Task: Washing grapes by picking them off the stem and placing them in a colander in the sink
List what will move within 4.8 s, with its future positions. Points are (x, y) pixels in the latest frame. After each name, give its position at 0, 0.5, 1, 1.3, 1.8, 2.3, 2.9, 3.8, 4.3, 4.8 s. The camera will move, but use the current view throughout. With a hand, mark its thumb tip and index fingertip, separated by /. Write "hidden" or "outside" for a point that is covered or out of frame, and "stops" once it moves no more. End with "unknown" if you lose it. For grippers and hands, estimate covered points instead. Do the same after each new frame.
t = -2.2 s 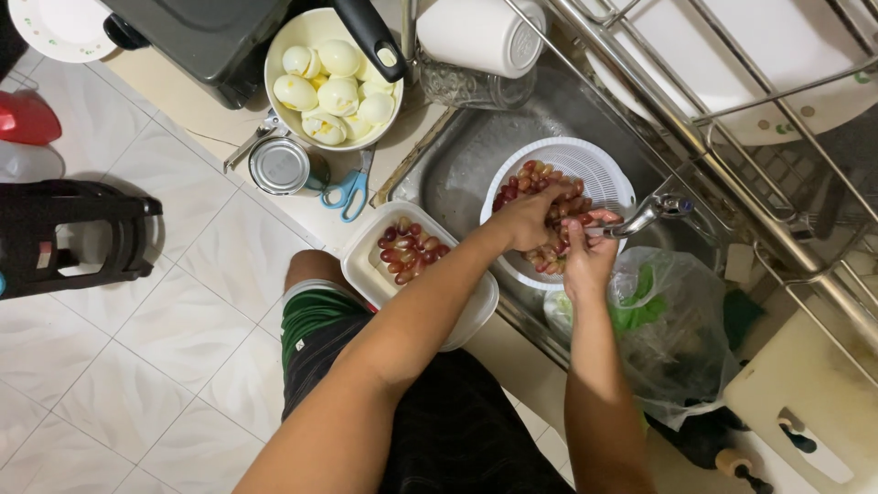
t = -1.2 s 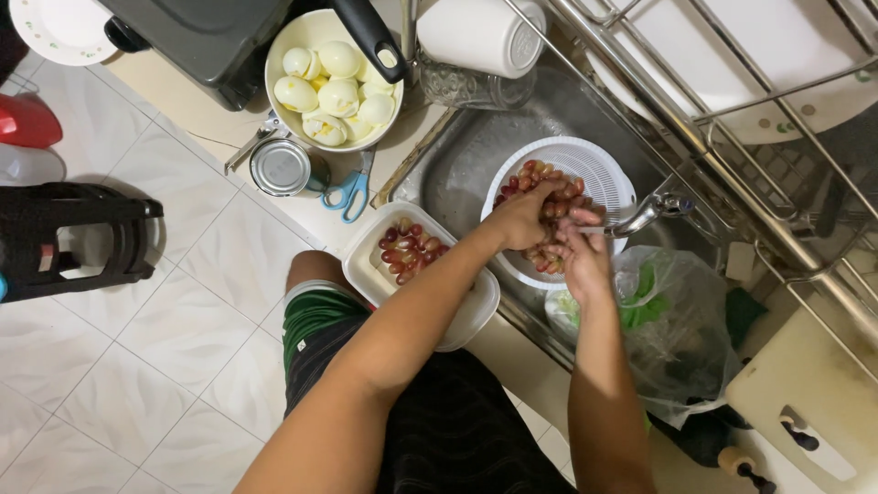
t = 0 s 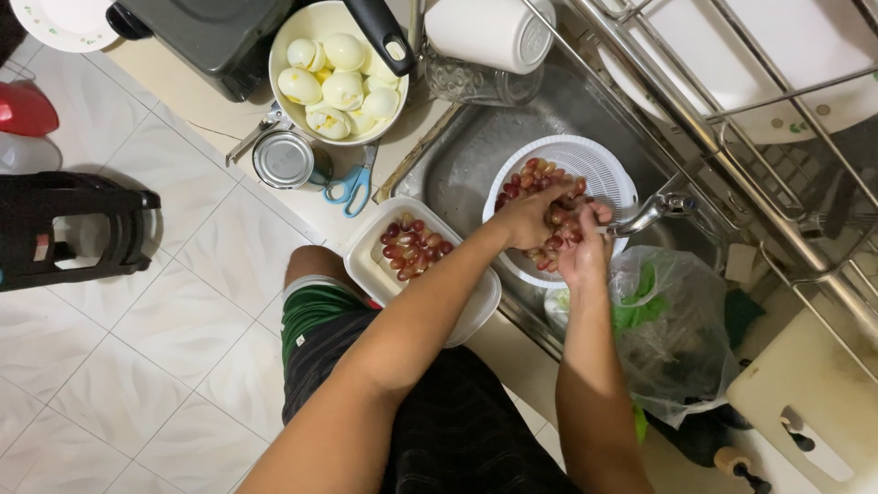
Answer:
bunch of red grapes on the stem: (565, 218) (564, 215) (561, 209) (562, 211) (565, 206) (564, 208) (562, 197) stops
left hand: (549, 239)/(574, 188) (551, 237)/(573, 190) (544, 230)/(561, 174) (544, 238)/(567, 168) (541, 232)/(573, 170) (544, 237)/(579, 169) (556, 218)/(568, 161) (567, 206)/(568, 169) (552, 200)/(552, 166) (558, 202)/(561, 168)
right hand: (589, 203)/(592, 203) (586, 211)/(590, 210) (594, 205)/(589, 203) (557, 215)/(555, 197) (558, 218)/(558, 209) (585, 201)/(579, 199) (564, 222)/(570, 206) (586, 215)/(588, 208) (575, 221)/(585, 210) (565, 217)/(574, 209)

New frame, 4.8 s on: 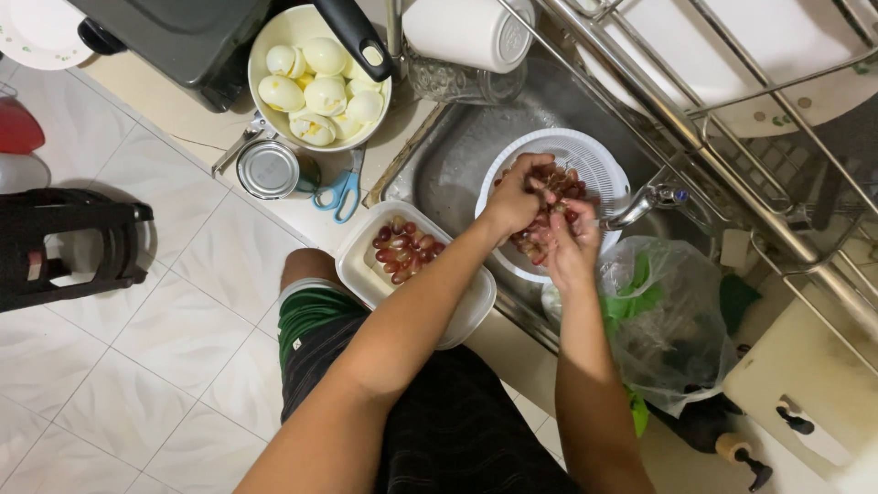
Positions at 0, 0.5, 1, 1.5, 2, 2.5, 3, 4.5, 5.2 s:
left hand: (549, 198)/(551, 163) (547, 200)/(555, 166) (554, 194)/(567, 160) (552, 196)/(559, 166) (554, 194)/(562, 165) (551, 194)/(560, 166) (561, 200)/(576, 169) (555, 201)/(557, 174) (547, 192)/(551, 164)
right hand: (556, 213)/(566, 204) (561, 218)/(573, 199) (562, 220)/(567, 207) (568, 222)/(588, 218) (586, 208)/(590, 217) (613, 220)/(614, 220) (543, 227)/(559, 199) (615, 212)/(604, 208) (579, 219)/(577, 216)

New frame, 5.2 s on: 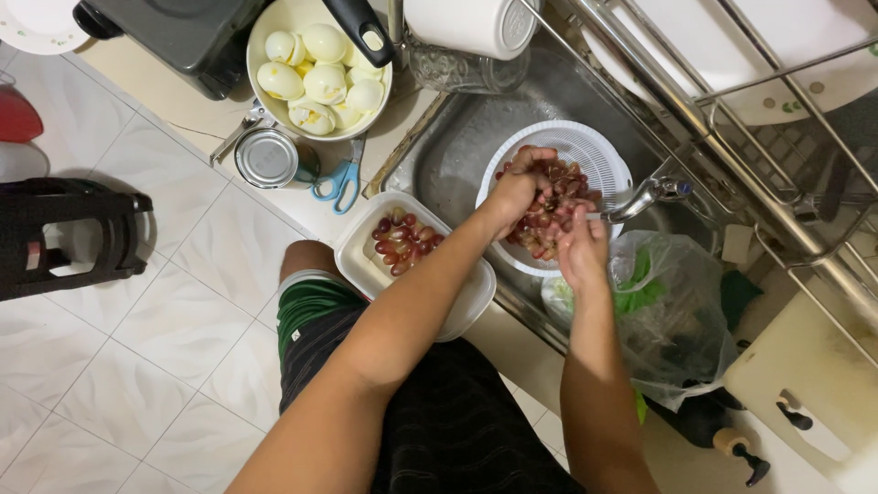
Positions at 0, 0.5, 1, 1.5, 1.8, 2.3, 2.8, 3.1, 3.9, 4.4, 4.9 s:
bunch of red grapes on the stem: (556, 189) (559, 186) (556, 185) (568, 190) (566, 191) (562, 189) (559, 189) (547, 182) (563, 181) (568, 185) (585, 186)
left hand: (547, 182)/(551, 154) (555, 190)/(564, 160) (551, 191)/(551, 161) (572, 163)/(572, 149) (566, 158)/(562, 155) (558, 203)/(561, 158) (546, 201)/(551, 164) (533, 181)/(539, 149) (558, 194)/(580, 161) (562, 187)/(578, 149) (569, 215)/(599, 167)
right hand: (579, 210)/(578, 207) (573, 206)/(573, 193) (586, 205)/(593, 191) (567, 210)/(576, 191) (554, 204)/(562, 191) (577, 213)/(568, 205) (591, 211)/(586, 207) (605, 214)/(600, 216) (554, 203)/(569, 192) (564, 202)/(568, 198) (587, 201)/(581, 199)

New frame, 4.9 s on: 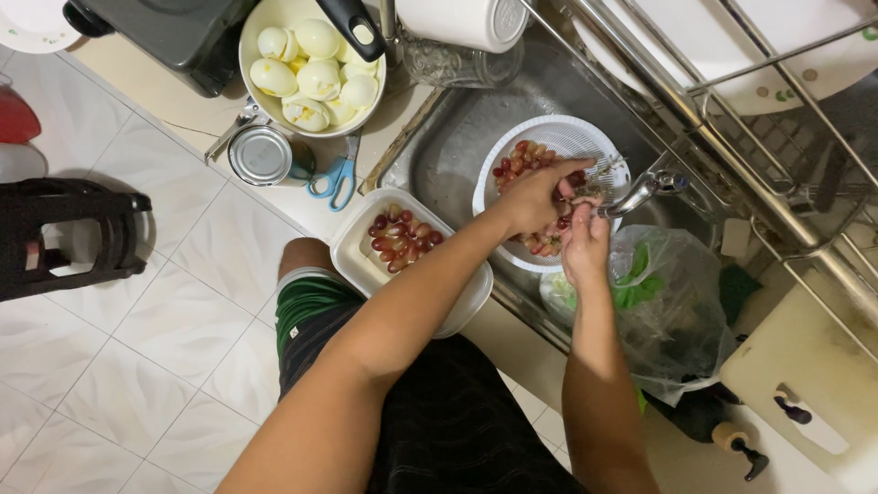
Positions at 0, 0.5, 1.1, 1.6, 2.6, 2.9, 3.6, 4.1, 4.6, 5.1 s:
bunch of red grapes on the stem: (582, 184) (572, 179) (565, 179) (558, 175) (572, 188) (573, 186) (571, 184) (563, 185) (562, 181) (555, 174)
left hand: (565, 213)/(596, 164) (573, 201)/(598, 142) (561, 199)/(578, 144) (550, 186)/(561, 135) (561, 213)/(577, 148) (562, 209)/(573, 152) (558, 205)/(576, 146) (553, 205)/(569, 150) (548, 200)/(557, 146) (546, 195)/(556, 150)
right hand: (584, 199)/(579, 197) (607, 199)/(571, 212) (587, 202)/(583, 190) (568, 210)/(590, 192) (606, 198)/(587, 201) (613, 198)/(603, 202) (592, 213)/(584, 201) (577, 203)/(580, 190) (580, 205)/(582, 190) (573, 212)/(575, 214)

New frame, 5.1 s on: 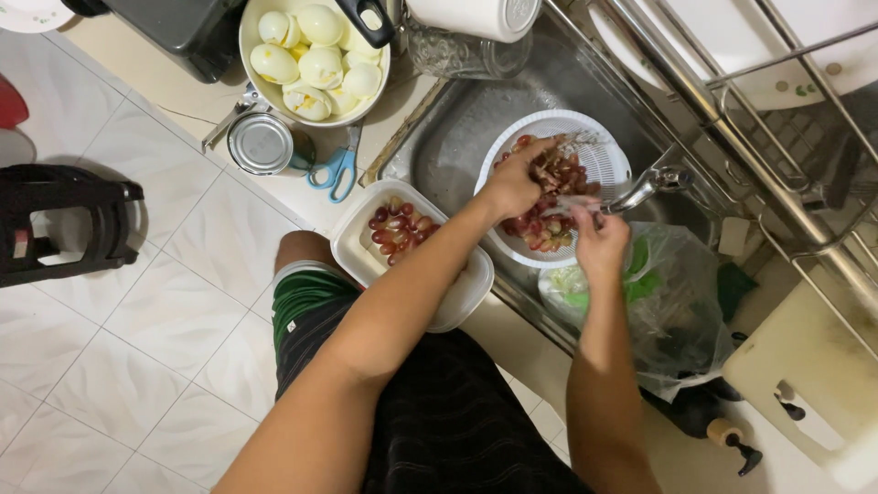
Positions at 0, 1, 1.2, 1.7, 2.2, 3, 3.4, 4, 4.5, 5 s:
chrome faucet lever: (697, 192) (697, 192) (697, 192) (697, 192) (698, 196) (686, 203) (684, 205) (678, 209) stops
left hand: (550, 191)/(561, 146) (558, 197)/(569, 143) (562, 190)/(568, 136) (570, 186)/(572, 129) (547, 190)/(566, 124) (548, 188)/(561, 124) (558, 183)/(555, 127) (562, 184)/(560, 125) (580, 181)/(565, 134) (555, 196)/(547, 162)
right hand: (575, 209)/(578, 211) (566, 203)/(570, 195) (598, 199)/(574, 209) (618, 216)/(619, 209) (710, 218)/(714, 224) (690, 234)/(694, 236) (678, 247)/(688, 239) (674, 243)/(686, 233) (564, 211)/(575, 200) (596, 199)/(573, 194)

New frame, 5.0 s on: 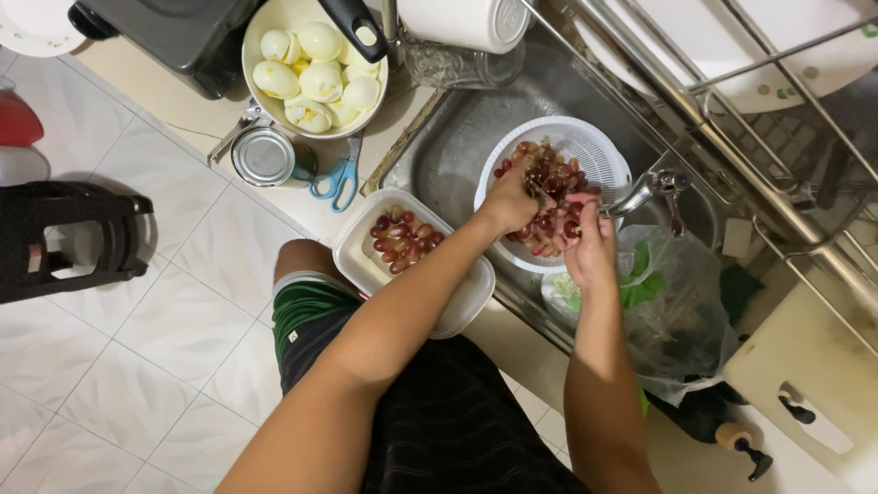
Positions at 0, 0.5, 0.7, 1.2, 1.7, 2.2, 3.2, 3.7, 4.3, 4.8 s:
left hand: (554, 200)/(546, 167) (544, 195)/(534, 157) (548, 189)/(530, 150) (550, 221)/(539, 173) (547, 218)/(544, 177) (540, 212)/(532, 177) (525, 206)/(515, 155) (539, 213)/(530, 179) (551, 203)/(533, 173) (544, 200)/(524, 165)
right hand: (595, 203)/(572, 198) (596, 187)/(577, 200) (591, 197)/(574, 207) (586, 204)/(577, 206) (596, 190)/(588, 202) (571, 199)/(585, 193) (610, 244)/(614, 236) (613, 262)/(622, 250) (569, 210)/(578, 201) (605, 198)/(610, 203)

